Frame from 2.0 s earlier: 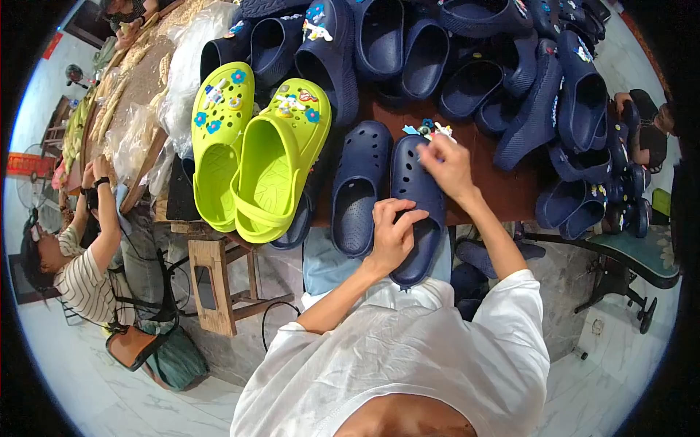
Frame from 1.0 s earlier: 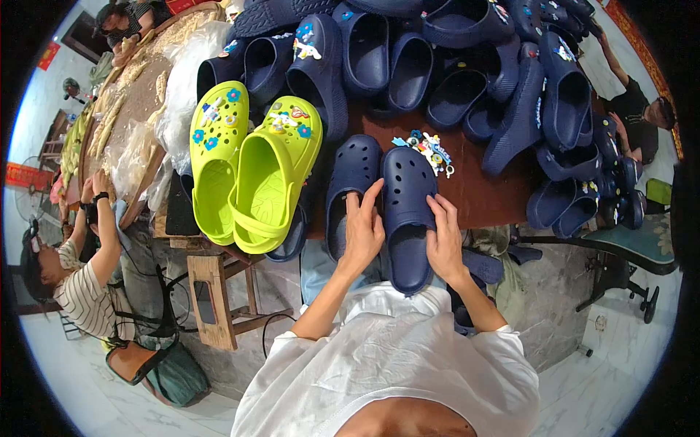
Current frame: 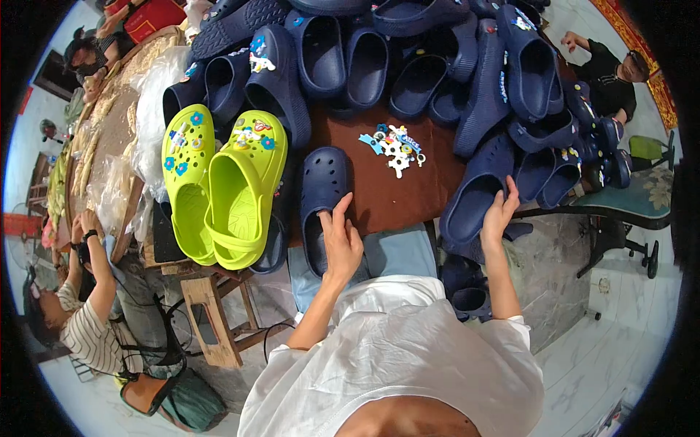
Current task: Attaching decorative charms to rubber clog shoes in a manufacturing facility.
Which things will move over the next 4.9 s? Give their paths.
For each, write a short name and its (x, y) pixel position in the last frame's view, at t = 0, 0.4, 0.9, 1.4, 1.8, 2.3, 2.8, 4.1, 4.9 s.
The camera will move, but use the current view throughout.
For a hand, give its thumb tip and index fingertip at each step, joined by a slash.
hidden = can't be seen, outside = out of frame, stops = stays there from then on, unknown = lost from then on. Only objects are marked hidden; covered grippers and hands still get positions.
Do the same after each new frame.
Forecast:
navy rubber clog: (325, 204) (323, 203) (324, 202) (325, 203) (329, 206) (329, 218) (329, 221) (327, 225) (328, 205)
blue Alice banner charm: (410, 143) (410, 143) (408, 144) (406, 146) (405, 147) (345, 179) (352, 180) (343, 180) (328, 169)
left hand: (347, 226)/(347, 197) (345, 225)/(329, 195) (336, 229)/(330, 217) (317, 189)/(324, 180) (331, 201)/(332, 188) (351, 219)/(348, 209) (365, 227)/(364, 224) (355, 217)/(353, 211) (311, 194)/(325, 186)
right hand: (500, 192)/(509, 178) (499, 181)/(513, 168) (398, 160)/(400, 137) (406, 148)/(400, 136) (410, 149)/(413, 141) (358, 177)/(356, 170) (364, 179)/(363, 166) (356, 182)/(355, 172) (393, 138)/(391, 132)

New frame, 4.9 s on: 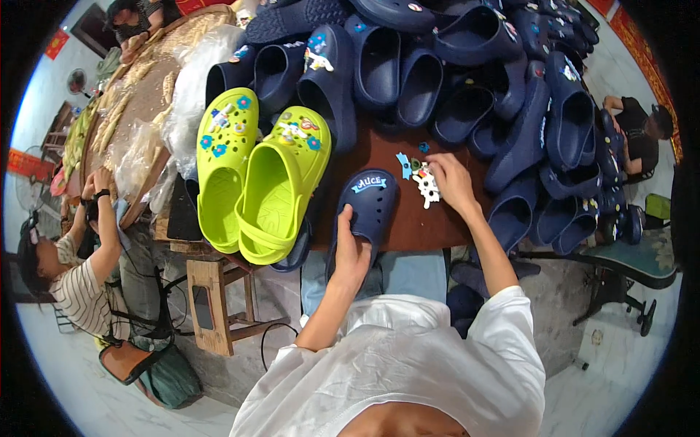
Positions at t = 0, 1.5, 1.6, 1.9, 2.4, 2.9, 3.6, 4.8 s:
navy rubber clog: (363, 220) (365, 225) (365, 225) (363, 227) (363, 228) (365, 229) (364, 228) (367, 235)
blue Alice banner charm: (369, 184) (378, 186) (379, 186) (384, 188) (385, 192) (389, 193) (384, 191) (374, 192)
green leaf charm: (417, 165) (395, 200) (395, 201) (395, 206) (394, 210) (394, 212) (394, 210) (385, 207)
left hand: (346, 205)/(360, 199) (381, 225)/(384, 217) (383, 226)/(385, 218) (386, 230)/(389, 224) (388, 238)/(387, 231) (389, 242)/(387, 233) (386, 240)/(384, 232) (380, 231)/(383, 219)
right hand: (433, 165)/(431, 159) (400, 206)/(400, 196) (401, 205)/(400, 195) (400, 206)/(399, 197) (395, 208)/(397, 187) (393, 212)/(393, 187) (400, 209)/(396, 184) (396, 205)/(391, 183)

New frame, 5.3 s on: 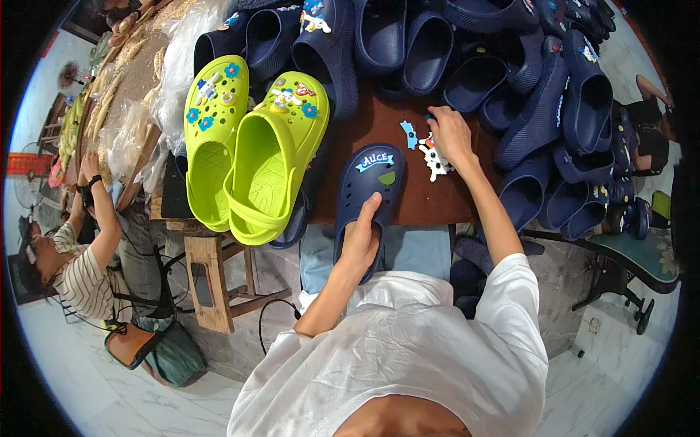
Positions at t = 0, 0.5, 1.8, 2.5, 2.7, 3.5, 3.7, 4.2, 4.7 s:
navy rubber clog: (365, 203) (366, 197) (367, 195) (369, 193) (369, 194) (374, 204) (373, 209) stops
blue Alice banner charm: (374, 161) (375, 154) (373, 151) (375, 150) (378, 153) (406, 169) hidden hidden hidden
green leaf charm: (387, 178) (387, 172) (385, 167) (388, 167) (390, 170) (420, 192) hidden hidden hidden
blue flower charm: (430, 117) (427, 124) (387, 195) (391, 193) (393, 196) (409, 217) (415, 221) stops
white rabbit charm: hidden hidden (441, 142) (441, 142) (441, 146) (416, 178) (397, 189) (385, 198) (387, 199)
left hand: (377, 198)/(372, 186) (384, 202)/(381, 191) (376, 197)/(378, 189) (364, 196)/(376, 190) (367, 199)/(374, 193) (385, 203)/(388, 192) (393, 204)/(398, 193) (383, 196)/(396, 196) (389, 194)/(391, 190)
right hand: (431, 120)/(431, 108) (433, 124)/(433, 118) (392, 192)/(389, 186) (446, 153)/(447, 135) (440, 158)/(443, 135) (434, 170)/(421, 164) (408, 185)/(401, 176) (393, 194)/(388, 186) (397, 194)/(390, 186)

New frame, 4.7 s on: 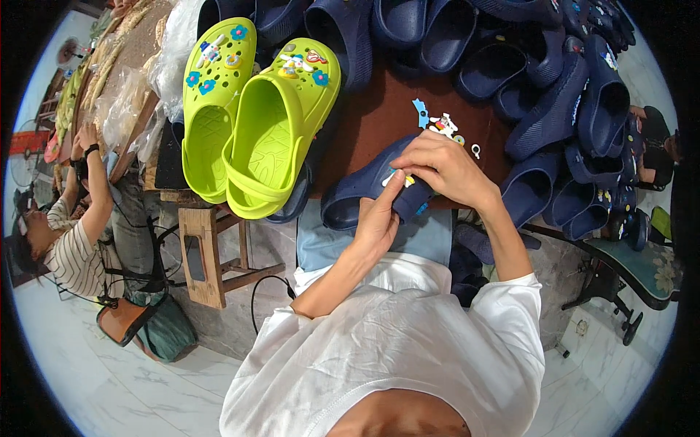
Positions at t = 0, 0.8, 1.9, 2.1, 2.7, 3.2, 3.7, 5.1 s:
navy rubber clog: (380, 189) (390, 179) (362, 153) (355, 149) (359, 149) (359, 146) (363, 144) (494, 75)
navy rubber clog: (532, 186) (532, 186) (532, 186) (532, 186) (522, 193) (504, 216) (431, 194) (391, 162)
blue Alice banner charm: hidden (441, 159) (378, 106) (372, 102) (375, 99) (374, 99) (369, 90) hidden
green leaf charm: hidden (437, 180) (389, 122) (381, 116) (386, 115) (385, 115) (380, 113) hidden
blue flower charm: (422, 209) (420, 202) (385, 147) (378, 140) (382, 137) (381, 138) (372, 146) (516, 42)
white rabbit charm: (398, 178) (402, 165) (346, 137) (339, 133) (343, 129) (341, 129) (331, 130) (479, 38)
small white ring charm: (476, 151) (462, 141) (469, 150) stops
left hand: (398, 173)/(399, 169) (390, 161)/(397, 161) (364, 145)/(378, 142) (355, 139)/(367, 135) (386, 159)/(376, 140) (384, 157)/(376, 139) (373, 174)/(366, 145) (402, 197)/(413, 176)
right hand: (407, 173)/(400, 164) (464, 149)/(459, 138) (453, 165)/(468, 140) (479, 166)/(499, 142) (526, 204)/(538, 199) (502, 243)/(521, 235) (441, 221)/(461, 190) (505, 100)/(514, 89)

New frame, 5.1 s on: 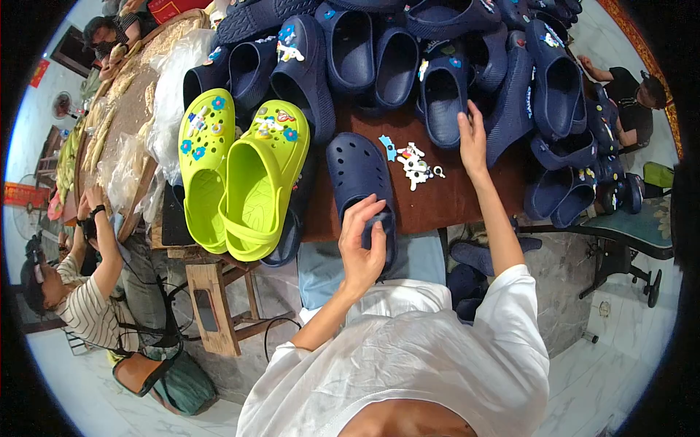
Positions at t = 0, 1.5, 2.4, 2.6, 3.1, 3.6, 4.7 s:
navy rubber clog: (362, 197) (361, 199) (359, 216) (358, 220) (358, 224) (356, 227) (357, 212)
blue Alice banner charm: (388, 147) (386, 149) (380, 169) (383, 176) (388, 179) (392, 184) (371, 168)
left hand: (378, 225)/(383, 205) (362, 185)/(365, 174) (368, 214)/(368, 201) (369, 218)/(368, 205) (377, 225)/(376, 212) (380, 230)/(379, 221) (355, 219)/(359, 204)
right hand: (461, 115)/(468, 101) (389, 154)/(388, 143) (390, 174)/(383, 164) (391, 177)/(383, 166) (394, 180)/(395, 171) (396, 184)/(397, 177) (395, 198)/(390, 183)

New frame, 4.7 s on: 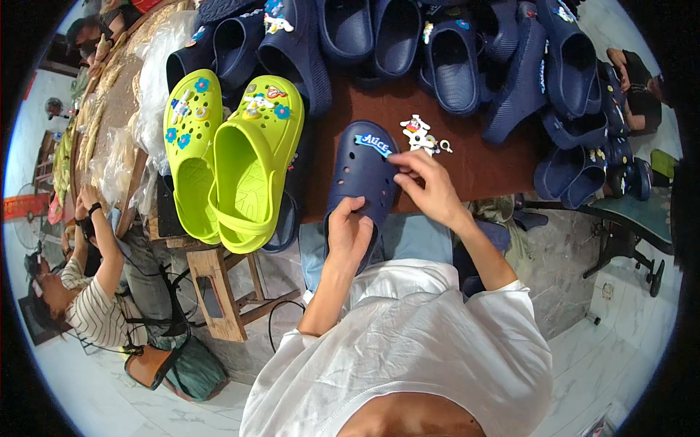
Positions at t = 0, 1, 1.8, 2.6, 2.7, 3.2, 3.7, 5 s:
round yellow charm: (430, 142) (432, 143) (389, 181) (387, 181) (389, 180) (392, 180) (393, 180) (387, 174)
left hand: (358, 199)/(362, 182) (368, 197)/(367, 181) (380, 199)/(375, 182) (385, 192)/(373, 178) (387, 194)/(375, 181) (391, 197)/(382, 184) (391, 197)/(384, 186) (378, 198)/(371, 184)
right hand: (401, 176)/(395, 160) (432, 147)/(437, 137) (397, 179)/(391, 172) (395, 190)/(391, 174) (396, 189)/(392, 173) (396, 186)/(392, 172) (395, 183)/(396, 176) (450, 153)/(448, 143)

